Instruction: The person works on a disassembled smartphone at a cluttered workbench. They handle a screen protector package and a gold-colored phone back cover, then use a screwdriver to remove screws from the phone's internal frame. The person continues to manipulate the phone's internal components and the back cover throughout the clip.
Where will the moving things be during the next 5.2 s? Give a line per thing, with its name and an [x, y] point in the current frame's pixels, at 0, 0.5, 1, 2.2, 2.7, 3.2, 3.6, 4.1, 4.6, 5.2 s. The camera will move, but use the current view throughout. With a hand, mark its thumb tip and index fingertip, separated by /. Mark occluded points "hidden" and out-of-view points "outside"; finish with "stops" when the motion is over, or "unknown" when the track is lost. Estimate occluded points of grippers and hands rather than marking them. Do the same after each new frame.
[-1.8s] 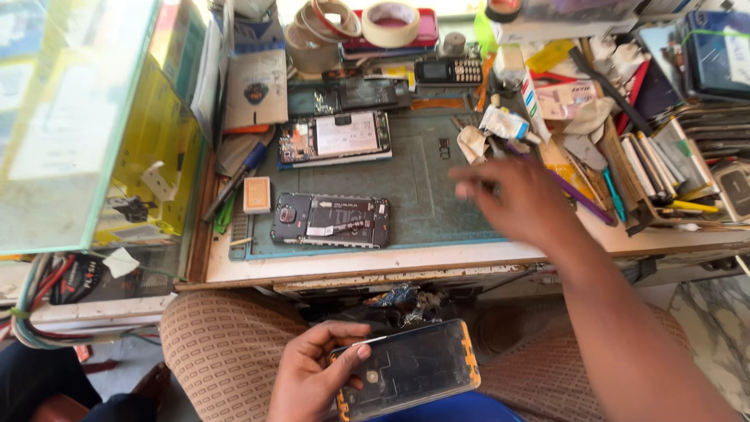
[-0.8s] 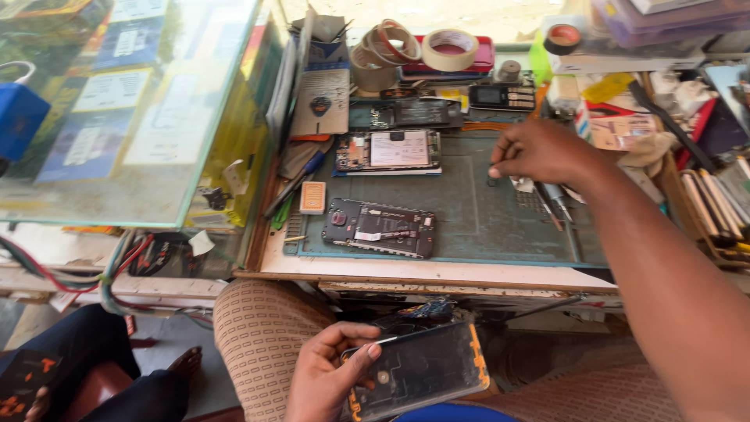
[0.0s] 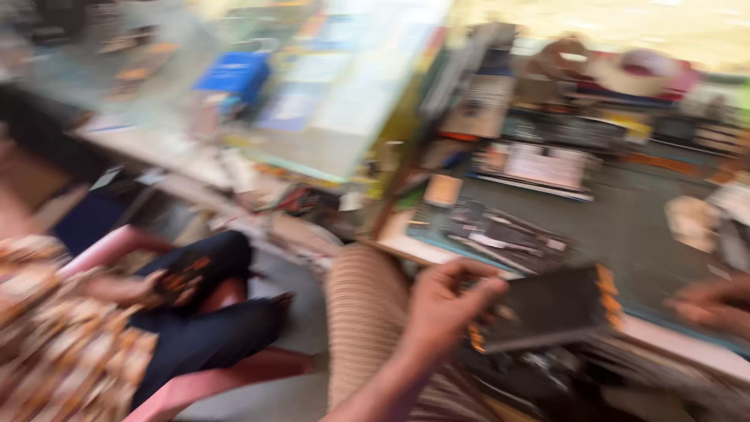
black phone back cover with orange edges: [545, 308] [637, 267] [651, 196] [663, 188] stops
white and blue HD+ Combo sleeve: [296, 99] [296, 99] [296, 99] [296, 99] [277, 119] [520, 152] [569, 264] [566, 212] [520, 196] [508, 187]
gold-backed phone panel: hidden hidden hidden hidden hidden hidden hidden [604, 298] [575, 284] [573, 284]
left hand: [498, 285]/[496, 279] [591, 270]/[576, 235] [649, 270]/[595, 216] [443, 336]/[455, 328] [433, 343]/[444, 337] [466, 348]/[472, 327] [596, 310]/[551, 190] [549, 213]/[548, 152] [469, 180]/[473, 142] [450, 167]/[444, 130]
right hand: [635, 279]/[641, 272] [692, 249]/[687, 246] [658, 160]/[659, 154] [584, 126]/[592, 113] [280, 185]/[257, 130] [561, 204]/[567, 178] [639, 299]/[605, 270] [619, 300]/[601, 281] [636, 324]/[617, 299] [648, 334]/[627, 309]

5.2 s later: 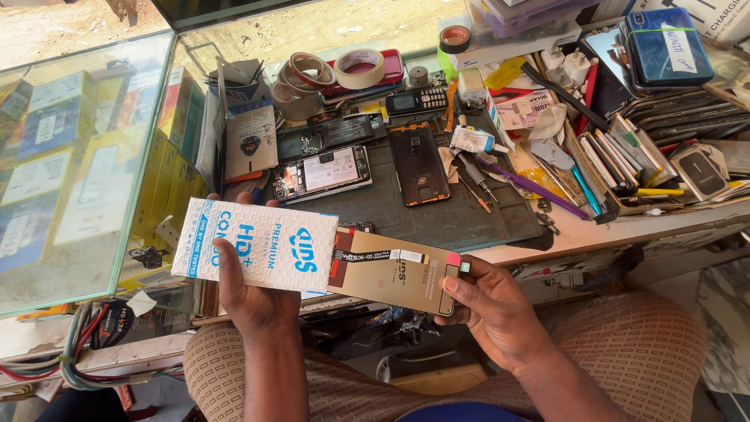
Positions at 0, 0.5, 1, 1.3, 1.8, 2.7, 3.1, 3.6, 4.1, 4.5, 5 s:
white and blue HD+ Combo sleeve: [255, 245] [250, 244] [277, 245] [303, 245] [352, 264] [346, 248] [343, 256] [341, 255] [348, 258] [322, 176] [258, 142]
gold-backed phone panel: [393, 272] [388, 271] [397, 275] [407, 275] [432, 287] [425, 278] [425, 281] [412, 276] [418, 293] [369, 218] [266, 178]
left hand: [218, 239]/[213, 200] [200, 243]/[207, 200] [239, 241]/[236, 202] [285, 235]/[270, 200] [339, 254]/[329, 210] [334, 243]/[317, 198] [333, 250]/[316, 209] [322, 245]/[315, 207] [332, 249]/[327, 206] [322, 274]/[340, 249] [334, 303]/[342, 289]
right hand: [453, 282]/[436, 268] [453, 281]/[437, 269] [448, 283]/[431, 272] [453, 281]/[431, 275] [444, 286]/[432, 261] [430, 298]/[421, 260] [423, 303]/[419, 262] [427, 298]/[418, 247] [430, 264]/[411, 239] [375, 185]/[364, 170] [273, 152]/[275, 141]

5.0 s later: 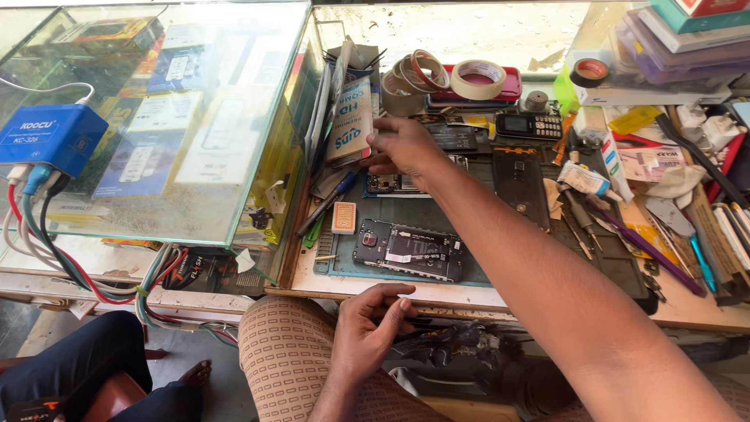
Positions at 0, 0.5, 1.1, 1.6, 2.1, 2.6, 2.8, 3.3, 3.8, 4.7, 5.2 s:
opened black smartphone with black battery: [408, 250] [408, 250] [407, 239] [440, 245] [462, 243] [462, 243] [462, 243] [462, 243] [469, 239] [458, 239] [457, 246]
gray precision screwdriver: [580, 215] [580, 215] [580, 215] [580, 215] [580, 215] [580, 215] [580, 215] [590, 198] [599, 185] [563, 196] [568, 194]
left hand: [404, 302]/[412, 290] [408, 308]/[411, 294] [410, 313]/[413, 301] [415, 312]/[418, 300] [395, 284]/[372, 247] [410, 282]/[387, 248] [418, 281]/[398, 249] [416, 279]/[410, 245] [412, 254]/[414, 233] [414, 240]/[415, 236] [410, 236]/[409, 231]
right hand: [369, 135]/[369, 124] [407, 222]/[407, 189] [419, 271]/[412, 211] [453, 276]/[443, 216] [534, 237]/[537, 220] [636, 222]/[633, 206] [594, 229]/[600, 216] [586, 212]/[601, 207] [593, 193]/[615, 176] [551, 208]/[588, 185] [553, 203]/[595, 184]

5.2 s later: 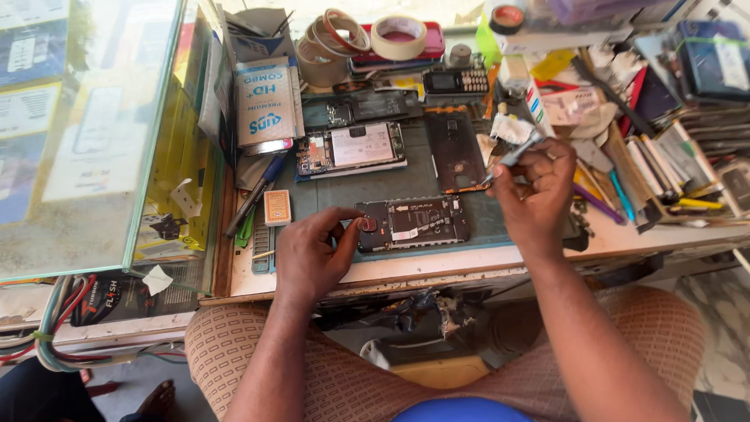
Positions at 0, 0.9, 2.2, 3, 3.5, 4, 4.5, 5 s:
white and blue HD+ Combo sleeve: [265, 102] [265, 102] [265, 102] [265, 102] [265, 102] [265, 102] [267, 105] [338, 129]
gold-backed phone panel: [267, 147] [267, 147] [267, 147] [267, 147] [267, 147] [267, 147] [274, 152] [379, 188]
gray precision screwdriver: [513, 156] [477, 179] [489, 177] [510, 175] [447, 152] [309, 105] [301, 105] [427, 132]
left hand: [360, 221]/[358, 216] [354, 213]/[353, 207] [358, 223]/[355, 209] [356, 218]/[352, 206] [348, 214]/[346, 204] [345, 214]/[345, 206] [343, 213]/[342, 205] [324, 197]/[333, 194]
right hand: [499, 168]/[537, 143] [468, 195]/[499, 146] [476, 187]/[515, 138] [497, 181]/[535, 138] [442, 163]/[435, 139] [283, 124]/[313, 132] [272, 127]/[283, 126] [387, 151]/[383, 146]

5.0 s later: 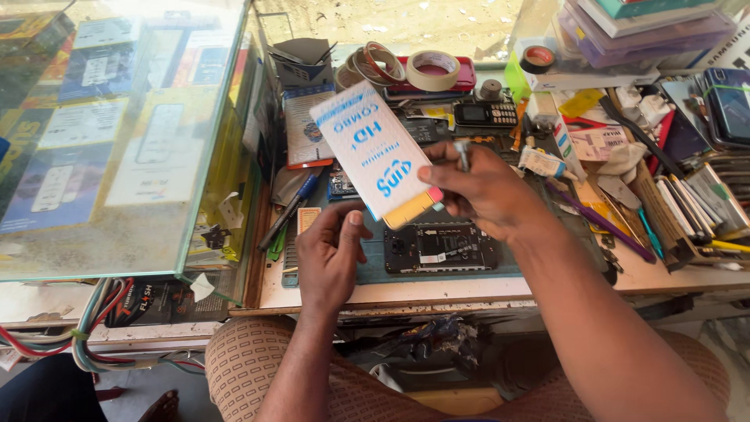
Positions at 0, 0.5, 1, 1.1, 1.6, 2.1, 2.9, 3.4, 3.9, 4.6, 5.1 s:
white and blue HD+ Combo sleeve: [373, 149] [386, 229] [353, 210] [350, 209] [352, 212] [353, 212] [373, 219] [370, 222] [385, 225] [384, 225] [405, 233]
gold-backed phone panel: [412, 207] [447, 288] [448, 289] [451, 289] [452, 292] [454, 292] [462, 296] [462, 299] [466, 300] [469, 305] [480, 302]
gray precision screwdriver: [463, 156] [498, 264] [536, 306] [546, 312] [550, 315] [548, 316] [548, 317] [546, 320] [541, 319] [554, 322] [543, 306]
left hand: [358, 214]/[365, 211] [362, 209]/[374, 182] [327, 191]/[337, 163] [321, 193]/[331, 163] [313, 195]/[332, 164] [332, 200]/[332, 175] [347, 209]/[344, 166] [324, 210]/[341, 166] [341, 213]/[366, 170] [333, 216]/[355, 170] [387, 218]/[387, 208]
right hand: [423, 172]/[417, 167] [462, 272]/[447, 275] [499, 311]/[491, 308] [510, 316]/[499, 313] [515, 321]/[498, 309] [513, 323]/[500, 314] [509, 324]/[493, 315] [506, 326]/[492, 321] [499, 322]/[488, 319] [513, 328]/[502, 329] [504, 308]/[489, 302]

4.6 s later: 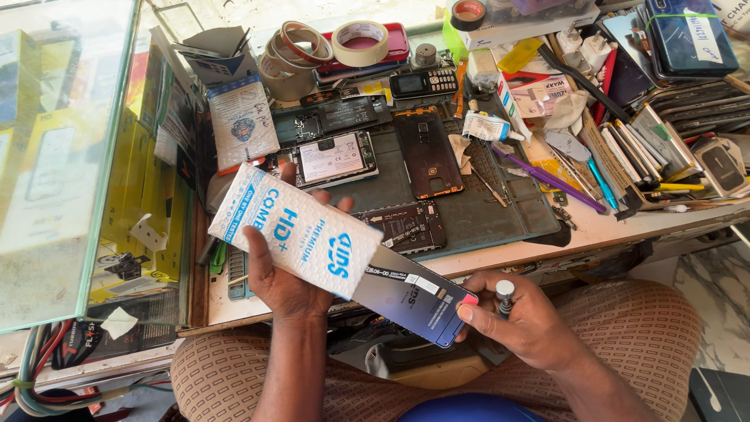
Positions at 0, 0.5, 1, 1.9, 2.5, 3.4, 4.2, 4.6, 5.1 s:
white and blue HD+ Combo sleeve: [295, 231] [336, 231] [321, 230] [213, 125] stops
gold-backed phone panel: [412, 295] [422, 291] [397, 286] [230, 176] stops
gray precision screwdriver: [504, 298] [491, 283] [457, 262] [274, 138] [366, 153] [345, 180] [357, 184] [346, 193] [346, 185]
left hand: [244, 229]/[275, 172] [321, 217]/[327, 203] [327, 223]/[328, 205] [311, 230]/[311, 242] [326, 247]/[320, 236] [324, 251]/[318, 251] stops
right hand: [463, 310]/[455, 312] [451, 291]/[438, 286] [434, 259]/[406, 257] [249, 152]/[256, 154] [361, 172]/[363, 155] [340, 193]/[329, 144] [350, 200]/[338, 167] [342, 207]/[326, 177] [361, 196]/[320, 166]

